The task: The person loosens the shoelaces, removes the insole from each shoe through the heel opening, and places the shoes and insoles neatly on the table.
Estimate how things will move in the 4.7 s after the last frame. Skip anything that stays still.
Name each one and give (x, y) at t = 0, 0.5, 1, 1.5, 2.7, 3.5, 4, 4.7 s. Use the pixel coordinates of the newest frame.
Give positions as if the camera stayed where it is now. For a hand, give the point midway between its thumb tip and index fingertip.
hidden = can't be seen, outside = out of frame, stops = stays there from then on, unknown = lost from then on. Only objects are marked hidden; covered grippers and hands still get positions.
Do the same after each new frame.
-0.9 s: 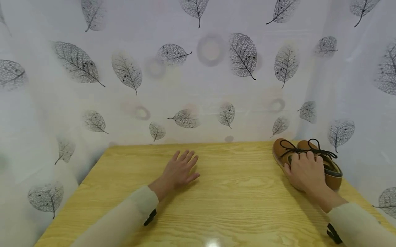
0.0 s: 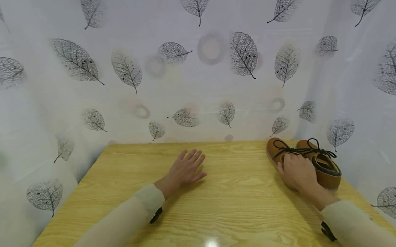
brown leather shoe with black laces: (286, 159) (280, 159) (264, 159) (259, 160) (236, 161) (223, 163) (223, 165) (221, 170)
left hand: (205, 165) (207, 167) (207, 165) (208, 167) (208, 164) (213, 161) (214, 161) (205, 164)
right hand: (285, 165) (279, 165) (264, 166) (258, 166) (241, 170) (226, 172) (229, 162) (234, 162)

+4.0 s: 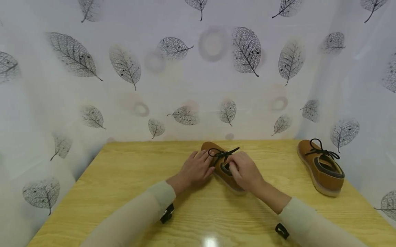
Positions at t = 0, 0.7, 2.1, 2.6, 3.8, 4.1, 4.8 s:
brown leather shoe with black laces: (223, 165) (221, 170) (210, 171) stops
left hand: (214, 161) (205, 164) (200, 162) stops

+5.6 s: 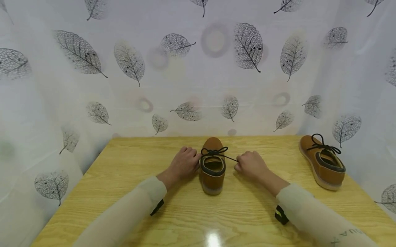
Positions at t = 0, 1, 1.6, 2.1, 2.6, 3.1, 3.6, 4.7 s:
left hand: (199, 159) (199, 159) (193, 164) (190, 166) (198, 162) stops
right hand: (241, 166) (243, 166) (243, 168) (243, 171) (232, 166) (228, 165) (230, 164) (234, 164)

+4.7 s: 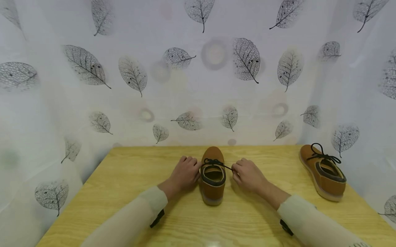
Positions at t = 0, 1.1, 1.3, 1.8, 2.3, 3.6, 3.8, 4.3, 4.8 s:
left hand: (199, 169) (198, 168) (198, 169) (196, 171) (196, 173) (194, 177) (194, 178) (194, 179) (193, 182)
right hand: (234, 173) (236, 174) (236, 174) (237, 176) (236, 178) (231, 180) stops

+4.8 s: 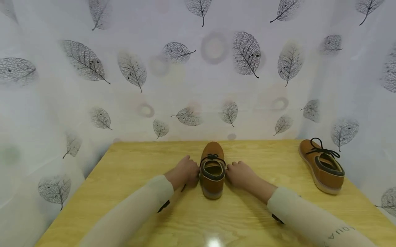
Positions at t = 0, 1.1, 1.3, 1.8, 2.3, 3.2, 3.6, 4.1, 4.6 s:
left hand: (194, 177) (201, 163) stops
right hand: (229, 175) (227, 167) stops

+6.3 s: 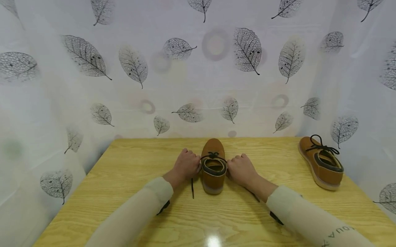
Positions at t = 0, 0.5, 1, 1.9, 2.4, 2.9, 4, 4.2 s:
left hand: (197, 163) (192, 170) (193, 170) (197, 159) (204, 156) (209, 159) (213, 153) (215, 152)
right hand: (230, 169) (237, 174) (238, 175) (226, 159) (222, 159) (222, 159) (217, 153) (217, 152)

